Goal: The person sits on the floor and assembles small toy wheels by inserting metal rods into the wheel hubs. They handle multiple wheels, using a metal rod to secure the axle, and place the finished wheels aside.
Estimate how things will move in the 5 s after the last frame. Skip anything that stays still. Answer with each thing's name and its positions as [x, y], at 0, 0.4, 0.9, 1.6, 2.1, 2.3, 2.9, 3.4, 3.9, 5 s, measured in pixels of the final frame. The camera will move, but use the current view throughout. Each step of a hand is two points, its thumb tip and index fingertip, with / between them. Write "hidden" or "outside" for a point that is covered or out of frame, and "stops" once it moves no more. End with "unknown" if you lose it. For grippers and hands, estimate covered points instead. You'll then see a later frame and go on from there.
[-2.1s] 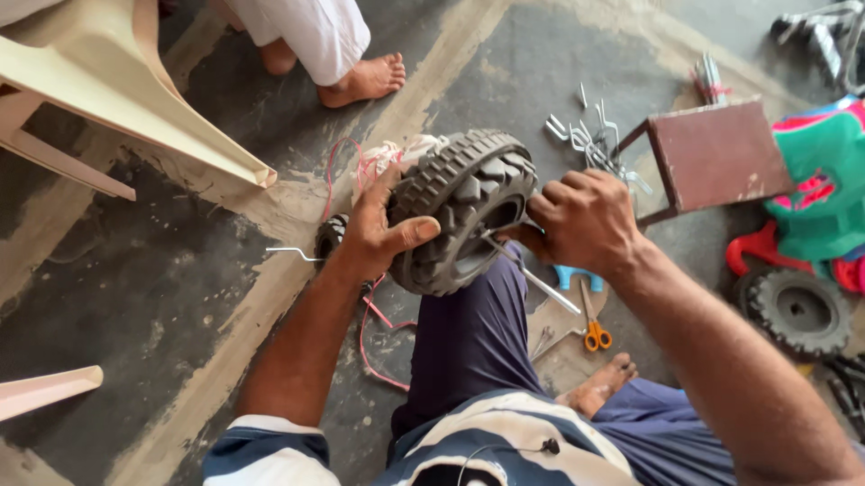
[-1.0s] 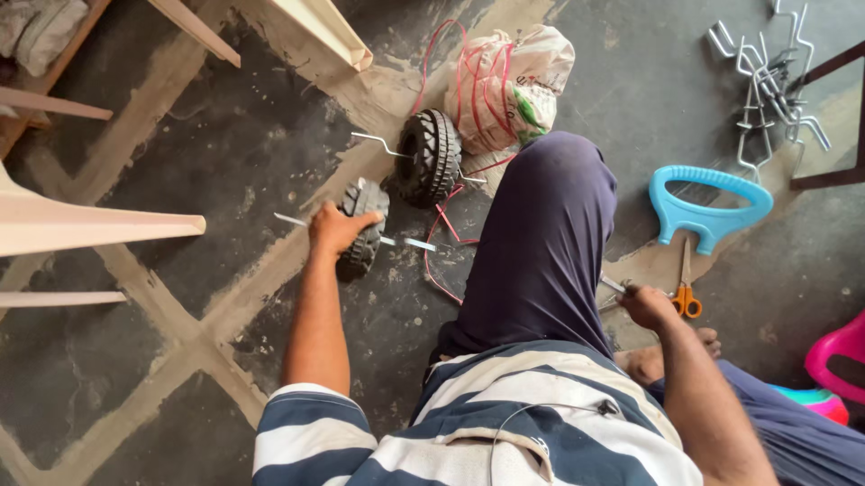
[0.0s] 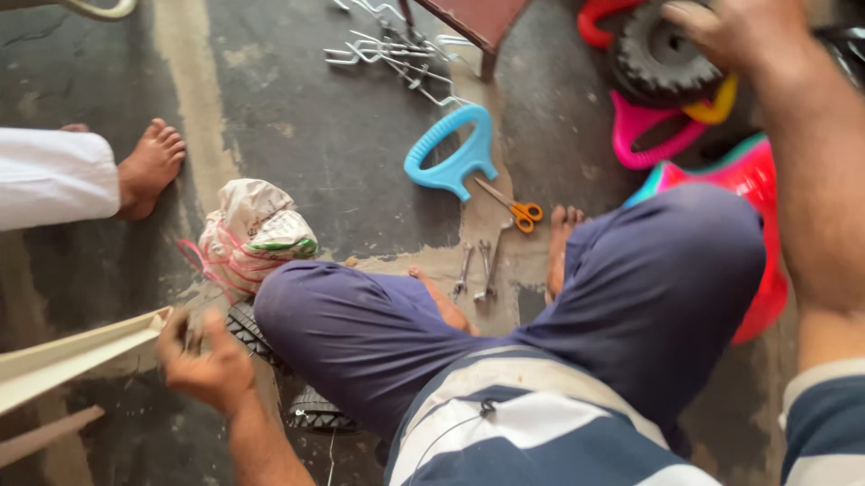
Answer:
black toy wheel: [669, 51] [665, 85] [505, 136] [335, 149] [335, 149] [335, 149] [306, 211] [323, 251] stops
light blue plastic handle: [451, 153] [451, 153] [451, 153] [409, 207] [592, 99] [599, 124] [594, 101] stops
bent metal axle rod: hidden hidden hidden hidden hidden hidden [343, 119] [343, 119] [331, 178] [385, 236]
left hand: [209, 315]/[191, 311] [340, 254]/[313, 235] [345, 193]/[323, 178] [341, 185]/[325, 176] [327, 179]/[314, 171] [324, 182]/[314, 178] [311, 167]/[303, 166] [318, 167]/[311, 165] [350, 188]/[337, 155] [386, 242]/[387, 229]
right hand: [700, 46]/[751, 2] [677, 102]/[715, 110] [617, 107]/[637, 100] [375, 262]/[372, 239] [531, 156]/[537, 131] [498, 189]/[506, 159] [363, 267]/[354, 250] [434, 184]/[426, 166] [395, 224]/[408, 236] [424, 241]/[416, 241]

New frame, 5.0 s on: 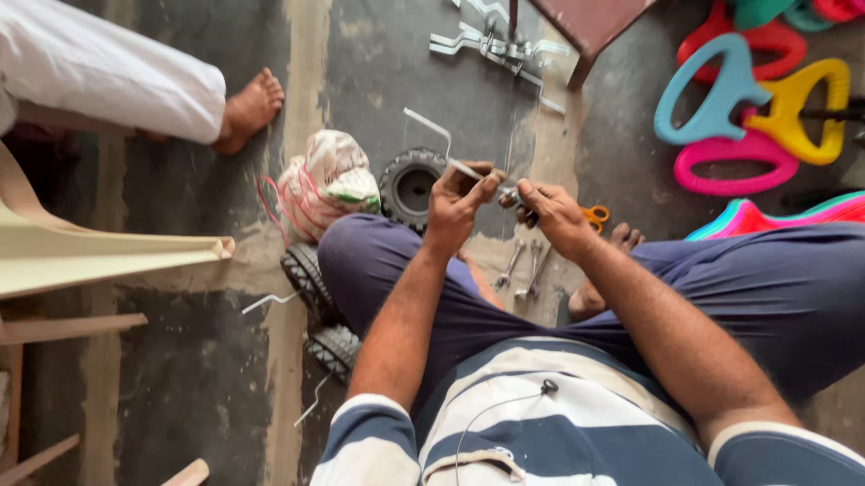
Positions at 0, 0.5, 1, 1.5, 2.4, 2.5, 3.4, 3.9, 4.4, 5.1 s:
bent metal axle rod: [484, 180] [479, 181] [483, 179] [485, 183] [483, 183] [480, 181] [431, 180] [397, 175] [429, 178] [419, 185]
square metal washer: [508, 197] [506, 199] hidden hidden hidden hidden hidden hidden [512, 250] [512, 250]
left hand: [489, 180]/[490, 170] [484, 180]/[485, 169] [489, 179]/[490, 169] [489, 182]/[490, 172] [485, 179]/[486, 170] [477, 174]/[479, 167] [409, 163]/[413, 164] [410, 161]/[405, 164] [416, 163]/[421, 170] [402, 164]/[408, 168]
right hand: [519, 191]/[509, 193] [518, 205]/[516, 193] [514, 197]/[509, 192] [520, 197]/[510, 193] [526, 190]/[506, 203] [516, 199]/[502, 212] [524, 236]/[532, 256] [525, 243]/[525, 239] [500, 141]/[497, 140] [439, 201]/[448, 193]

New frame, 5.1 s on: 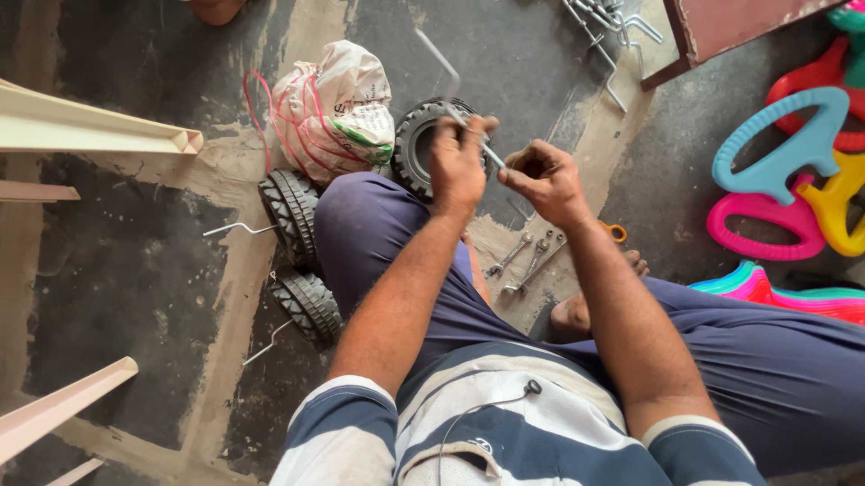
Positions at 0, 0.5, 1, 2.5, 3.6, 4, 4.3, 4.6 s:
black toy wheel: [432, 149] [432, 149] [432, 149] [538, 94] [564, 147] [588, 156] [579, 132] [562, 115]
bent metal axle rod: [484, 149] [457, 145] [527, 148] [685, 123] [689, 247] [701, 225] [684, 201] [656, 182]
left hand: [478, 119]/[481, 125] [452, 119]/[456, 123] [522, 138]/[521, 134] [498, 145]/[505, 105] [452, 174]/[500, 140] [548, 243]/[555, 143] [491, 229]/[529, 149] [498, 218]/[518, 127]
right hand: [500, 175]/[513, 169] [503, 227]/[507, 219] [590, 168]/[587, 145] [759, 217]/[748, 206] [819, 343]/[810, 290] [797, 268]/[805, 245] [771, 258]/[752, 246] [735, 254]/[729, 229]

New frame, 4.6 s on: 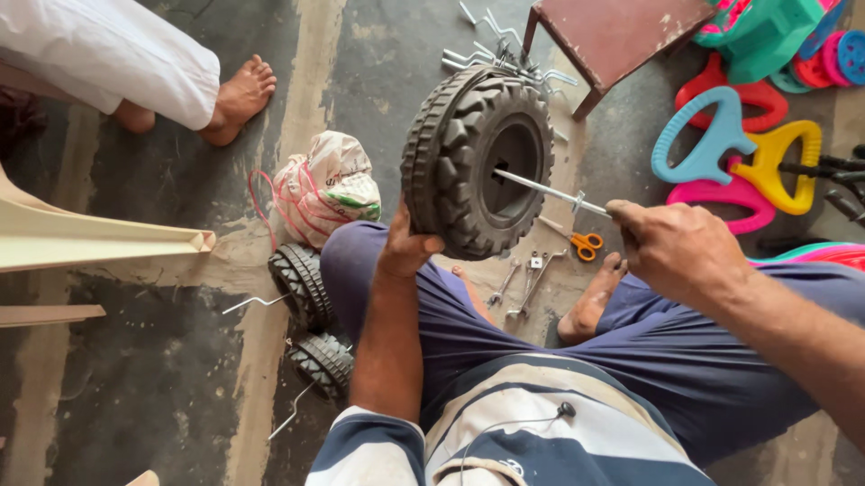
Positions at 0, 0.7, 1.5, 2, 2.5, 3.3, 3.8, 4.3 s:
black toy wheel: [477, 162] [502, 201] [492, 202] [507, 211] [503, 211] [515, 212] [500, 208] [511, 215]
bent metal axle rod: [554, 192] [572, 201] [560, 217] [563, 232] [567, 221] [566, 220] [549, 231] [553, 240]
left hand: [431, 244]/[435, 174] [458, 235]/[475, 178] [486, 231]/[469, 193] [506, 257]/[479, 208] [511, 253]/[479, 203] [489, 234]/[493, 193] [500, 247]/[478, 201] [505, 257]/[477, 206]
right hand: [629, 232]/[621, 215] [643, 209]/[627, 188] [605, 246]/[598, 227] [579, 247]/[582, 247] [590, 235]/[608, 235] [604, 224]/[616, 223] [574, 247]/[581, 246] [572, 252]/[570, 244]

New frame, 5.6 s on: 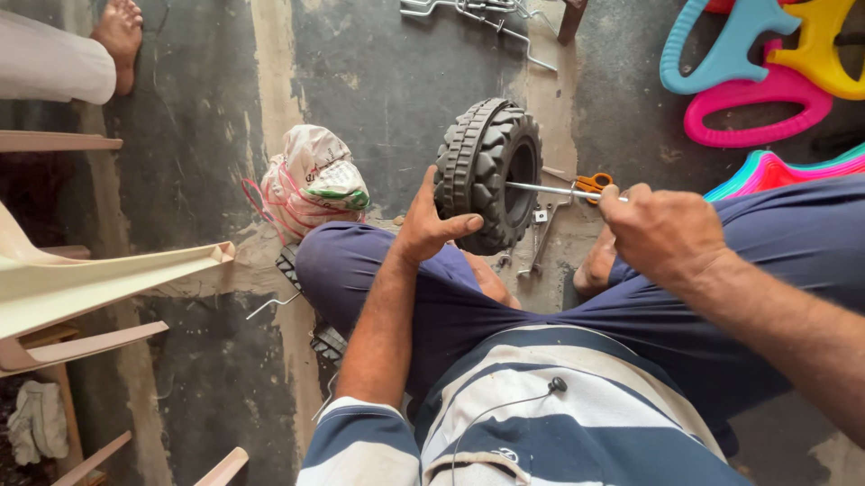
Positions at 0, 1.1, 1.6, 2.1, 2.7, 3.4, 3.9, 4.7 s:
black toy wheel: [488, 175] [513, 176] [502, 170] [505, 179] [431, 203] [390, 160] [407, 121] [458, 157]
bent metal axle rod: [551, 189] [559, 187] [547, 176] [547, 171] [402, 184] [424, 121] [447, 97] [506, 130]
square metal washer: [539, 216] [539, 216] [539, 216] [539, 216] [539, 216] [539, 216] [540, 192] [545, 85]
left hand: [478, 220]/[464, 169] [472, 223]/[480, 157] [464, 220]/[476, 157] [438, 222]/[474, 177] [464, 302]/[407, 256] [401, 182]/[375, 156] [400, 165]/[394, 139] [428, 191]/[440, 148]
right hand: [623, 215]/[617, 200] [600, 208]/[584, 187] [568, 155]/[556, 149] [521, 192]/[530, 160] [470, 193]/[476, 119] [569, 154]/[570, 144] [521, 232]/[528, 231] [578, 84]/[588, 38]

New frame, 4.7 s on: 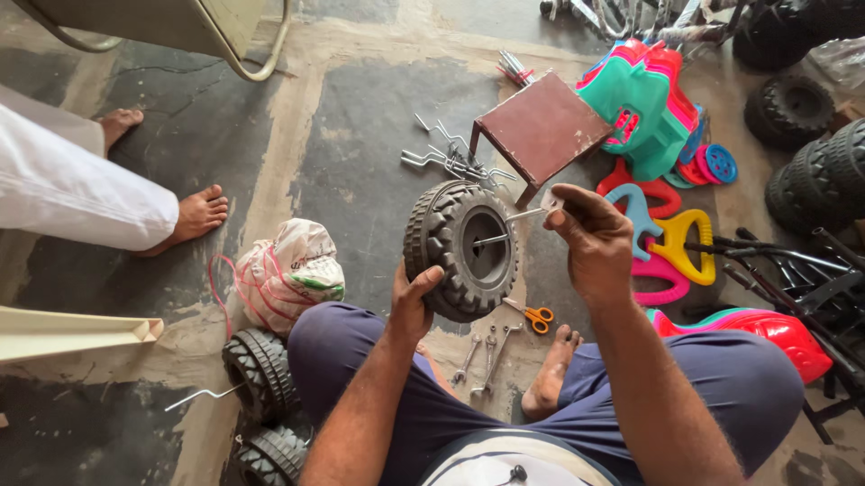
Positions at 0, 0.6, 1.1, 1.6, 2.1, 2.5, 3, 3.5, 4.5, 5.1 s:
black toy wheel: [461, 250] [464, 249] [463, 241] [448, 235] [448, 240] [451, 237] [452, 238] [441, 233] [429, 226] [407, 244]
bent metal axle rod: [500, 236] [504, 233] [506, 229] [488, 223] [490, 228] [490, 221] [489, 225] [491, 225] [475, 212] [441, 224]
square metal washer: [553, 203] [550, 200] [482, 237] [466, 232] [463, 239] [463, 235] [466, 237] [462, 236] [445, 227] [427, 240]
left hand: [435, 269]/[444, 242] [437, 271]/[442, 243] [419, 265]/[438, 238] [399, 260]/[422, 232] [392, 256]/[421, 235] [402, 255]/[424, 236] [399, 254]/[422, 234] [395, 261]/[413, 233] [384, 257]/[397, 232] [384, 267]/[375, 251]
right hand: [554, 214]/[560, 190] [564, 206]/[559, 189] [502, 250]/[500, 221] [471, 241]/[465, 221] [467, 251]/[466, 251] [468, 243]/[468, 215] [479, 240]/[467, 217] [481, 236]/[462, 223] [448, 230]/[457, 219] [487, 329]/[481, 325]

